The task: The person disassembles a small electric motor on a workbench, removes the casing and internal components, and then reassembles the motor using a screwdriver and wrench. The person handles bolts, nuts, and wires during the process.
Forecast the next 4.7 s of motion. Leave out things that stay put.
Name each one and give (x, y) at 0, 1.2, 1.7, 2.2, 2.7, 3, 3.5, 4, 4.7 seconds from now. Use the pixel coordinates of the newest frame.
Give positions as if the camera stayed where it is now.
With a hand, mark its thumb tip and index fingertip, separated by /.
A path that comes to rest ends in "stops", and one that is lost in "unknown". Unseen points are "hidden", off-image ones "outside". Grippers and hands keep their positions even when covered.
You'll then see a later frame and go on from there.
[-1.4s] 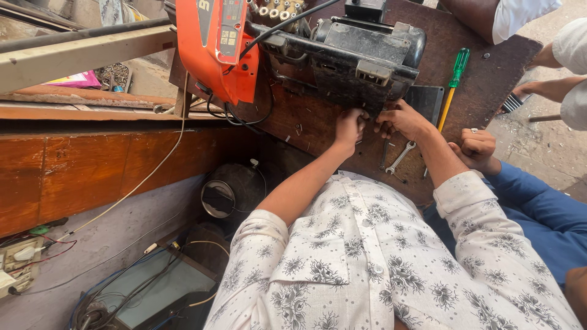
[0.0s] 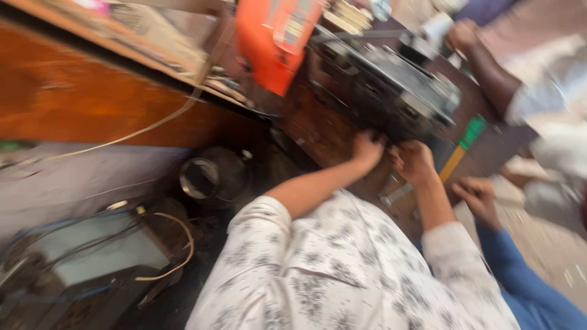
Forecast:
left hand: (385, 136)/(380, 138) (383, 130)/(379, 130) (386, 131)/(383, 130) (388, 132)/(384, 130) (389, 130)/(384, 129) (386, 131)/(383, 131) (381, 133)/(378, 128) (381, 130)/(375, 131) (373, 134)/(366, 138)
right hand: (405, 142)/(398, 148) (403, 138)/(399, 138) (402, 134)/(397, 131) (395, 137)/(393, 131) (398, 132)/(394, 130) (397, 133)/(396, 127) (387, 134)/(383, 132) (380, 127)/(385, 127) (377, 131)/(390, 139)

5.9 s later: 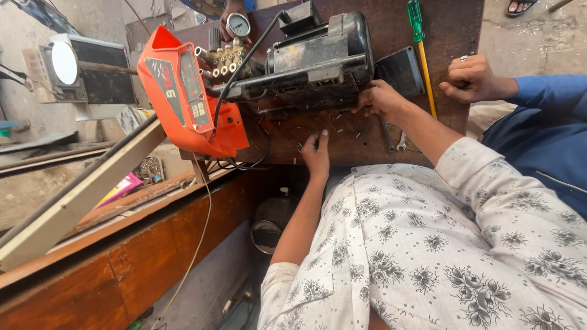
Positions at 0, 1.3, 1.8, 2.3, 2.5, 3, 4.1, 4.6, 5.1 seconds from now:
left hand: (324, 131)/(327, 137) (337, 111)/(337, 118) (337, 107)/(336, 112) (341, 110)/(337, 116) (340, 110)/(335, 115) (337, 113)/(332, 116) (276, 119)/(278, 118) (299, 107)/(288, 115) (304, 110)/(297, 114)
right hand: (358, 96)/(351, 92) (352, 101)/(343, 96) (358, 109)/(346, 99) (358, 106)/(352, 94) (365, 104)/(356, 94) (362, 101)/(354, 89) (349, 128)/(348, 121) (300, 130)/(308, 127) (298, 126)/(301, 124)

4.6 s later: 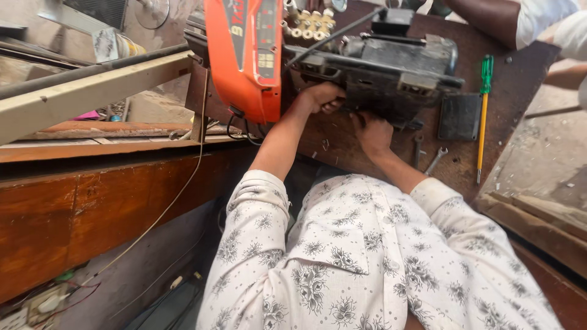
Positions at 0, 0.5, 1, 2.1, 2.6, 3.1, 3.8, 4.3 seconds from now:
left hand: (346, 98)/(334, 100) (350, 102)/(342, 103) (351, 102)/(345, 101) (361, 85)/(363, 79) (334, 93)/(335, 95) (347, 104)/(345, 112) (328, 102)/(335, 99) (287, 81)/(291, 80)
right hand: (352, 116)/(358, 116) (350, 111)/(354, 111) (350, 108)/(354, 107) (429, 92)/(430, 84) (398, 118)/(401, 120) (355, 108)/(350, 116) (393, 75)/(394, 80) (447, 2)/(428, 34)

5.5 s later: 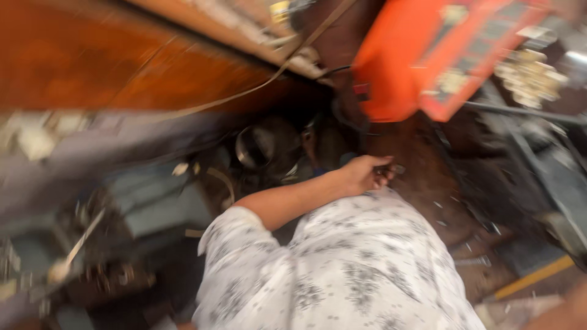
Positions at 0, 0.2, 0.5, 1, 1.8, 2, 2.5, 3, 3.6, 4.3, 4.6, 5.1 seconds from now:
pressure washer motor and pump with orange cover: (546, 133) (546, 133) (546, 133) (546, 133) (546, 133) (546, 133) (546, 133) (546, 133) (501, 198) (515, 208) (521, 214) (501, 219)
left hand: (391, 158)/(394, 167) (379, 160)/(383, 167) (286, 160)/(289, 156) (243, 127)/(244, 126) (243, 131)/(241, 128) (244, 130)/(241, 127) (248, 147)/(249, 147) (366, 202)/(374, 199) (446, 207)/(454, 209) (452, 201)/(456, 212) (459, 206)/(451, 212) (442, 221)/(457, 221)

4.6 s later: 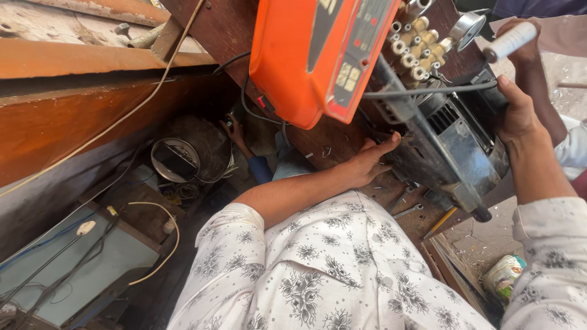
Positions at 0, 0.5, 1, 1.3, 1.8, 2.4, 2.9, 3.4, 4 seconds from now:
pressure washer motor and pump with orange cover: (436, 119) (421, 128) (440, 133) (425, 132) (409, 126) (402, 130) (400, 138) (394, 124) (403, 139)
left hand: (394, 137)/(385, 142) (380, 154)/(392, 148) (387, 141)/(395, 142) (379, 142)/(389, 144) (375, 117)/(389, 116) (361, 144)/(370, 127) (339, 162)/(345, 162) (361, 145)/(360, 135) (341, 148)/(341, 142)
right hand: (501, 80)/(476, 71) (485, 107)/(466, 96) (478, 132)/(489, 100) (478, 132)/(502, 93) (445, 156)/(485, 121) (409, 168)/(452, 138) (402, 175)/(447, 152) (420, 209)/(458, 201) (415, 218)/(417, 212)

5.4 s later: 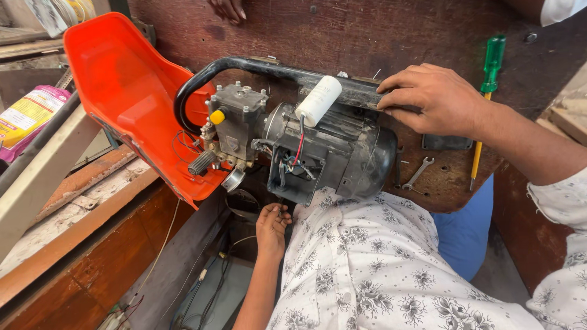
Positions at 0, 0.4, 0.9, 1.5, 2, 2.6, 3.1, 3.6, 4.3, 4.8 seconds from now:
small metal bolt: (280, 215) (279, 214) (282, 216) (275, 215) (269, 243) hidden hidden hidden hidden hidden
left hand: (276, 208)/(279, 206) (274, 204)/(279, 209) (275, 201)/(281, 199) (270, 206)/(275, 208) (252, 226)/(266, 232) (287, 217)/(278, 199) (323, 200)/(320, 185) (324, 192)/(316, 177) (315, 179)/(312, 169) (319, 195)/(318, 175)
right hand: (393, 115)/(384, 107) (420, 92)/(420, 85) (362, 77)/(339, 71) (361, 55)/(352, 44) (256, 259)/(245, 258) (327, 216)/(324, 208) (328, 222)/(327, 207) (367, 193)/(367, 177) (359, 186)/(356, 163) (351, 197)/(345, 182)

